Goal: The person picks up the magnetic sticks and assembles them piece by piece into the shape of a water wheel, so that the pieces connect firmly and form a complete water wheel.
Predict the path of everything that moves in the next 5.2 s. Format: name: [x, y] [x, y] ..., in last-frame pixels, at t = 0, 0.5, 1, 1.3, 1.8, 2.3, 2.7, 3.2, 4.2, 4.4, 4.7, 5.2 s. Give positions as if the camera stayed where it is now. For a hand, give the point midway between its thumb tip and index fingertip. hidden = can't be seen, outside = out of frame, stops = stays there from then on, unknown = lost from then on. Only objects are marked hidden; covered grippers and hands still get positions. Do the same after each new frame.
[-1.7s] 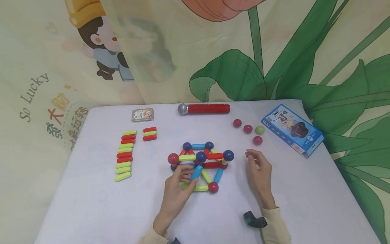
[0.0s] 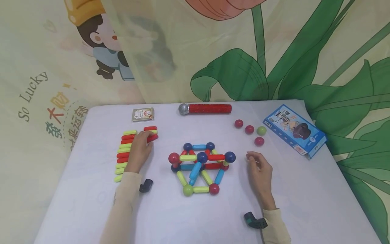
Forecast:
red magnetic stick: [152, 138] [151, 162] [186, 189] [188, 188] [189, 188] [189, 187] hidden hidden hidden hidden hidden hidden
red magnetic ball: [259, 142] [259, 142] [259, 142] [259, 142] [255, 145] [214, 172] [189, 187] stops
lime-yellow magnetic stick: [152, 132] [152, 132] [152, 132] [152, 132] [152, 132] [152, 132] [152, 132] [152, 132] [152, 133] [152, 137] [175, 144] [207, 163]
left hand: [152, 139] [151, 162] [185, 188] [187, 188] [188, 187] [188, 187] [187, 187] [189, 186] [151, 133] [153, 135] [176, 143] [204, 160]
right hand: [249, 155] [249, 155] [249, 155] [254, 148] [255, 141] [216, 172] [188, 190] [191, 184] [229, 174] [229, 173] [219, 165] [213, 164]

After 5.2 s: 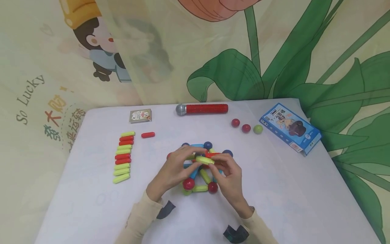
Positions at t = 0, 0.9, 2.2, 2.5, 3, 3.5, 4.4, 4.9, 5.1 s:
red magnetic stick: [148, 135] [151, 134] [213, 168] [224, 175] [215, 183] [215, 182] [215, 182] hidden hidden
green magnetic ball: [258, 129] [258, 129] [258, 129] [258, 129] [258, 129] [258, 129] [229, 175] [218, 179] [218, 179]
left hand: [201, 158] [153, 136] [212, 164] [184, 150] [178, 147] [182, 152] stops
right hand: [210, 162] [214, 171] [218, 165] [226, 173] [215, 181] [252, 135] [230, 172] [219, 173] [218, 173]

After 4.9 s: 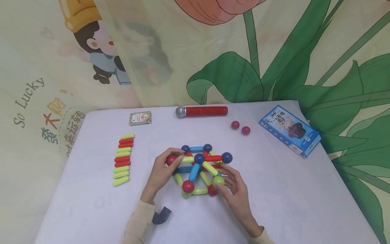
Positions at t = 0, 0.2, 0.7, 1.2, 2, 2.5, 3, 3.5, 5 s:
left hand: [183, 156] [182, 156] [170, 147] [175, 151] [175, 165] [168, 179] [189, 189] [168, 173] [176, 166]
right hand: [219, 175] [218, 175] [218, 181] [212, 193] [226, 172] [211, 186] [209, 187] [226, 166] [215, 161]

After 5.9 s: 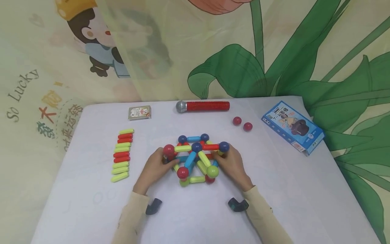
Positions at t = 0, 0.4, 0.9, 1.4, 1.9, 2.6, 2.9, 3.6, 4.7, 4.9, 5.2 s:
magnetic stick-and-ball wheel assembly: [196, 158] [196, 158] [196, 158] [196, 158] [195, 154] [195, 154] [196, 153] [195, 151] [195, 172] [196, 172] [195, 175]
blue magnetic stick: [190, 159] [190, 159] [190, 159] [190, 159] [190, 156] [190, 155] [190, 155] [188, 167] hidden hidden hidden
red magnetic ball: [183, 173] [183, 173] [183, 173] [183, 173] [183, 169] [183, 168] [182, 168] [181, 180] [182, 197] [181, 198] hidden
lime-yellow magnetic stick: [204, 159] [204, 159] [204, 159] [204, 158] [204, 155] [204, 154] [204, 154] [203, 167] hidden hidden hidden
red magnetic stick: hidden hidden hidden hidden hidden hidden hidden [208, 167] [207, 178] stops
green magnetic ball: [213, 171] [213, 172] [213, 172] [212, 171] [212, 167] [212, 166] [211, 167] [209, 179] [208, 196] [208, 196] hidden
left hand: [173, 158] [174, 158] [175, 158] [173, 160] [176, 157] [175, 150] [174, 151] [172, 139] [175, 162] [174, 162] [168, 164]
right hand: [214, 153] [215, 151] [214, 151] [215, 153] [212, 149] [213, 149] [213, 149] [212, 137] [214, 159] [214, 159] [216, 162]

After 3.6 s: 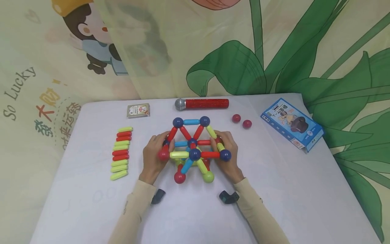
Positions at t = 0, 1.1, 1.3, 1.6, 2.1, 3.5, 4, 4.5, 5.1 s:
magnetic stick-and-ball wheel assembly: [194, 149] [195, 170] [195, 170] [194, 173] stops
red magnetic ball: [180, 178] [181, 195] [180, 195] hidden hidden hidden hidden hidden hidden
red magnetic stick: [207, 165] [206, 176] stops
green magnetic ball: [208, 177] [207, 194] [207, 195] hidden hidden hidden hidden hidden hidden
lime-yellow magnetic stick: [119, 175] [119, 175] [119, 175] [119, 175] [119, 175] [119, 175] [119, 175] [120, 174] [160, 191]
left hand: [171, 137] [174, 160] [173, 160] [167, 162] [165, 165] [168, 197] [169, 198] [123, 177] [161, 189]
right hand: [211, 135] [213, 157] [213, 157] [215, 160] [216, 160] [219, 178] [220, 178] stops

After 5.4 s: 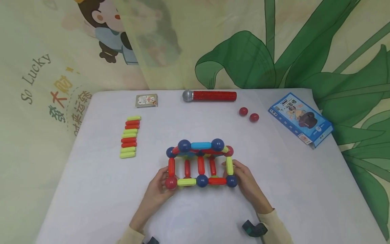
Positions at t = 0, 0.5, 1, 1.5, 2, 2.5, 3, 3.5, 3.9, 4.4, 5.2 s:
magnetic stick-and-ball wheel assembly: [201, 164] [202, 164] [202, 164] [201, 164] [201, 164] [202, 164] [201, 163] [189, 147] [189, 147] [187, 145] [184, 146]
red magnetic stick: [188, 169] [188, 169] [189, 169] [188, 168] [188, 168] [188, 168] [187, 167] [178, 154] [178, 154] [177, 151] [175, 149]
red magnetic ball: hidden hidden hidden hidden hidden hidden [188, 186] [179, 169] [179, 170] hidden hidden
red magnetic stick: [213, 167] [213, 166] [214, 166] [213, 166] [213, 166] [213, 166] [213, 165] [202, 150] [202, 150] [201, 150] [199, 152]
lime-yellow magnetic stick: [171, 178] [180, 177] hidden hidden hidden hidden hidden hidden hidden hidden hidden
lime-yellow magnetic stick: [127, 155] [127, 155] [127, 155] [127, 155] [127, 155] [129, 155] [131, 155] [150, 178] [191, 183] [196, 168] [186, 170]
left hand: [174, 179] [176, 177] [181, 186] [179, 181] [175, 176] [127, 159] [131, 157] [147, 181] [185, 188] [189, 176] [172, 167]
right hand: [225, 166] [225, 164] [225, 164] [225, 164] [225, 164] [222, 174] [213, 179] [204, 165] [206, 164] [204, 164] [190, 183]

